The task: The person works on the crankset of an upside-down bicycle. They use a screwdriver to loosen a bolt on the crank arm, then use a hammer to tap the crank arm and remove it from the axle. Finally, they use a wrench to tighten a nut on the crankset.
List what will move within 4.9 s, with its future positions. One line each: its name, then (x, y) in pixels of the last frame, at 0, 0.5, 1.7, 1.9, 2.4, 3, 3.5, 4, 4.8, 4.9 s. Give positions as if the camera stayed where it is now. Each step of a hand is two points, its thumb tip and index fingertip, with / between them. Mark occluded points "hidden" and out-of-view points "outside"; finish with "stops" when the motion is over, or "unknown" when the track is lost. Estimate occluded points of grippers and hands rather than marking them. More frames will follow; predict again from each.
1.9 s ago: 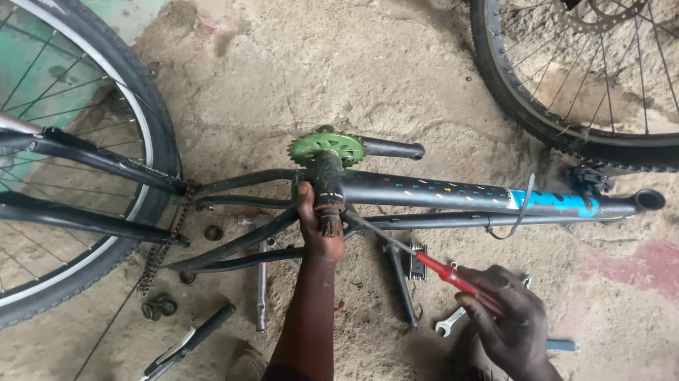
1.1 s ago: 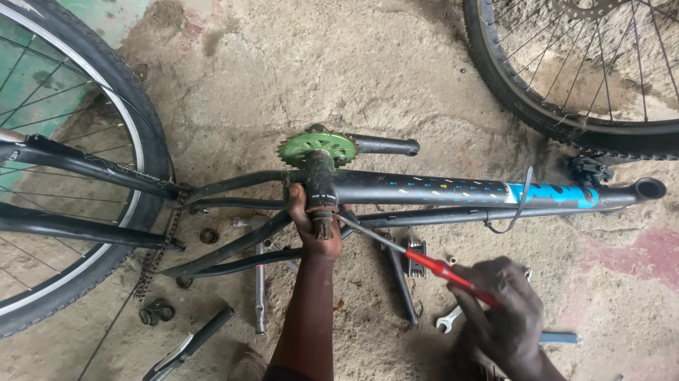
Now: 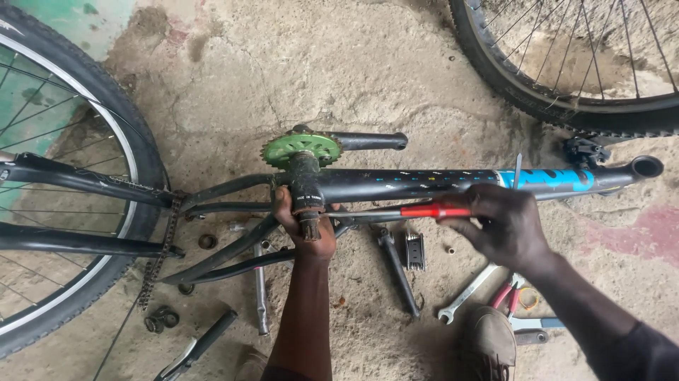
red-handled screwdriver: (408, 213) (406, 225) (471, 133) (469, 134) (440, 237) (390, 325) stops
small black-handled screwdriver: hidden hidden hidden hidden hidden hidden outside outside (580, 317) (573, 308)
black bicycle frame with green chainring: (346, 185) (347, 186) (355, 187) (350, 180) (349, 193) (356, 191) (359, 180) (457, 199) (571, 330) (548, 330)
left hand: (288, 203)/(294, 186) (284, 192)/(304, 175) (285, 204)/(317, 216) (285, 251)/(276, 242) (301, 220)/(272, 173) (294, 212)/(281, 172) (317, 255)/(298, 205) (416, 254)/(442, 216) (543, 344)/(569, 294) (525, 341)/(555, 302)
right hand: (439, 219)/(436, 207) (466, 243)/(457, 219) (481, 164)/(492, 159) (474, 160)/(483, 156) (438, 222)/(444, 225) (424, 302)/(415, 289) (551, 281)/(553, 273) outside (581, 347)/(576, 332) (575, 321)/(569, 304)

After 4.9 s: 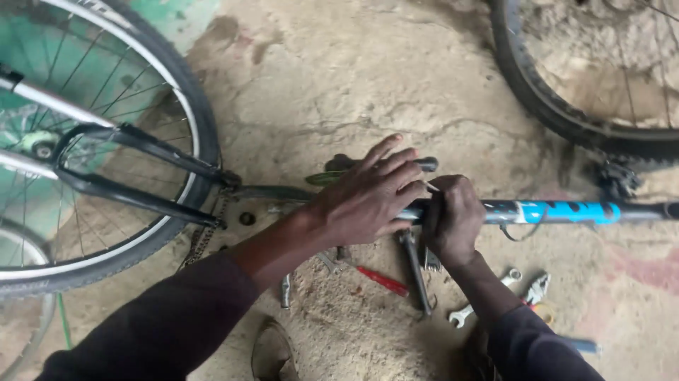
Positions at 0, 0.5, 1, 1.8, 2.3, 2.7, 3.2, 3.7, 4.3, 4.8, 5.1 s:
small black-handled screwdriver: (435, 190) (350, 177) (289, 151) (234, 127) (240, 127) (236, 135) (257, 131) (254, 129) (246, 130) stops
black bicycle frame with green chainring: (414, 211) (305, 185) (266, 158) (261, 141) stops
left hand: (399, 227)/(409, 183) (299, 238)/(251, 172) (241, 191)/(200, 154) (235, 175)/(199, 136) (234, 175)/(198, 136) (232, 177)/(201, 136) (231, 176)/(209, 134) stops
right hand: (432, 197)/(427, 185) (346, 172)/(342, 174) (286, 169)/(277, 144) (232, 63)/(230, 87) (252, 60)/(242, 90) (245, 58)/(242, 89) (280, 51)/(266, 84) (291, 56)/(274, 86) (282, 58)/(267, 89) (278, 62)/(263, 93) (282, 63)/(264, 95)

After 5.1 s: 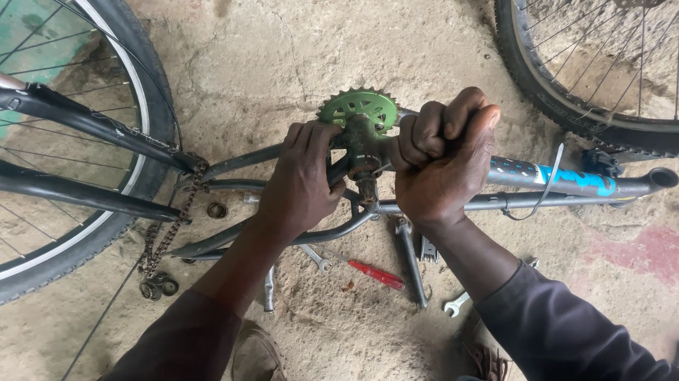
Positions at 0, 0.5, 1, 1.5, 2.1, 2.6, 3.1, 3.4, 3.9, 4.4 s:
small black-handled screwdriver: (403, 155) (404, 154) (404, 154) (392, 165) (390, 150) (435, 158) (441, 197) (434, 205) (422, 208) (435, 211)
black bicycle frame with green chainring: (386, 155) (385, 153) (386, 153) (379, 154) (379, 154) (395, 159) (400, 161) (398, 161) (396, 161) (399, 168)
left hand: (337, 175)/(339, 132) (336, 176)/(340, 132) (338, 176)/(340, 133) (335, 178)/(337, 129) (337, 178)/(336, 131) (340, 182)/(336, 135) (336, 181)/(339, 138) (336, 181)/(341, 137) (340, 179)/(339, 138) (342, 189)/(342, 146)
right hand: (503, 111)/(457, 132) (502, 109)/(458, 131) (503, 110)/(458, 131) (469, 121)/(432, 136) (460, 81)/(429, 113) (484, 126)/(451, 134) (433, 203)/(452, 194) (429, 207)/(434, 199) (415, 212)/(408, 207) (432, 218)/(422, 205)

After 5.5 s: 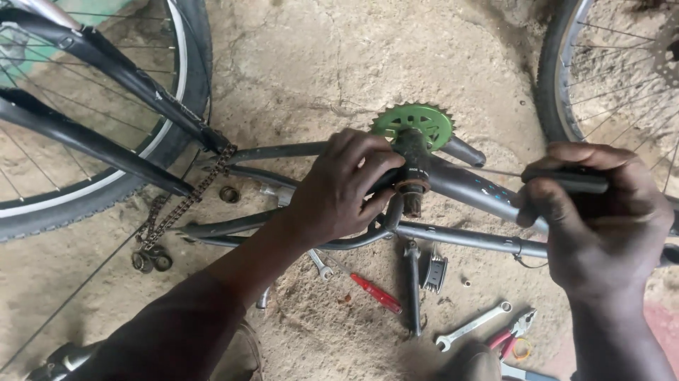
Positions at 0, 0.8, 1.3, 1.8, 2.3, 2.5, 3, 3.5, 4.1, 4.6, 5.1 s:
small black-handled screwdriver: (528, 177) (476, 146) (448, 155) (452, 152) (452, 153) (451, 154) (450, 164) (452, 165) (458, 162) stops
black bicycle frame with green chainring: (446, 178) (439, 157) (430, 164) (442, 161) (440, 162) (439, 161) (436, 166) (436, 169) (448, 167) (456, 165) (442, 162)
left hand: (390, 189)/(397, 158) (381, 169)/(375, 142) (387, 186)/(380, 151) (417, 194)/(410, 192) (388, 191)/(383, 191) (385, 206)/(372, 208) (419, 216)/(383, 196) (403, 198)/(396, 190) (431, 200)/(420, 207) (415, 227)/(410, 226) (427, 200)/(420, 209)
right hand: (533, 187)/(552, 164) (576, 112)/(536, 131) (542, 103)/(504, 123) (526, 103)/(504, 115) (526, 104)/(505, 117) (526, 105)/(505, 118) (530, 118)/(504, 131) (529, 117)/(503, 130) (532, 115)/(507, 128) (534, 113)/(510, 127) (529, 112)/(509, 125)

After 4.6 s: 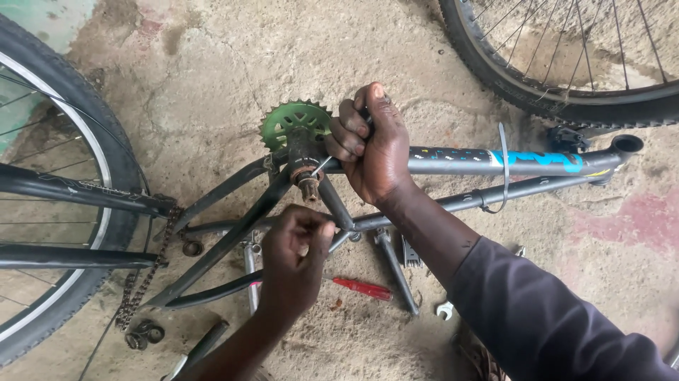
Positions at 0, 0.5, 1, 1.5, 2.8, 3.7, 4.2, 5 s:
small black-handled screwdriver: (336, 151) (336, 152) (340, 153) (342, 154) (353, 165) (324, 174) (329, 186) (353, 174)
black bicycle frame with green chainring: (331, 159) (330, 157) (332, 158) (334, 159) (330, 162) (322, 174) (330, 176) (345, 174)
left hand: (325, 228)/(320, 228) (329, 198)/(327, 207) (333, 196)/(328, 206) (317, 213)/(318, 218) (323, 207)/(285, 187) (304, 195)/(286, 193) (310, 205)/(292, 184) (303, 203)/(273, 163)
right hand: (379, 86)/(364, 106) (377, 85)/(365, 104) (377, 86)/(365, 105) (380, 89)/(369, 107) (424, 123)/(388, 167) (353, 80)/(348, 125) (368, 98)/(361, 144) (400, 125)/(391, 167)

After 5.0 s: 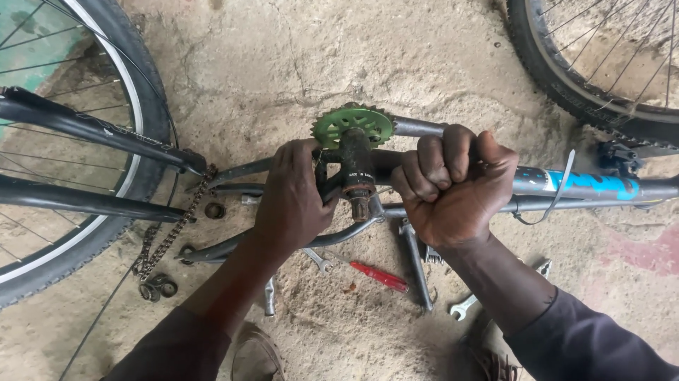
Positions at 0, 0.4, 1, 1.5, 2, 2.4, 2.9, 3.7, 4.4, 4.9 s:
small black-handled screwdriver: (419, 178) (412, 193) (385, 205) (379, 180) (375, 175) (370, 174) (373, 209) (367, 179) (363, 174) (355, 173)
black bicycle frame with green chainring: (389, 167) (388, 165) (387, 164) (382, 164) (381, 162) (379, 163) (389, 162) (376, 158) (374, 158) (365, 160)
left hand: (339, 191)/(316, 146) (332, 191)/(316, 142) (331, 188)/(316, 144) (334, 184)/(314, 139) (328, 188)/(319, 147) (327, 188)/(320, 148) (327, 187)/(316, 142) stops
right hand: (489, 132)/(465, 177) (479, 165)/(459, 204) (457, 185)/(430, 218) (459, 131)/(428, 167) (439, 97)/(418, 136) (419, 85)/(404, 127) (448, 201)/(426, 229) (424, 95)/(408, 136) (404, 80)/(394, 123) (378, 71)/(378, 120)

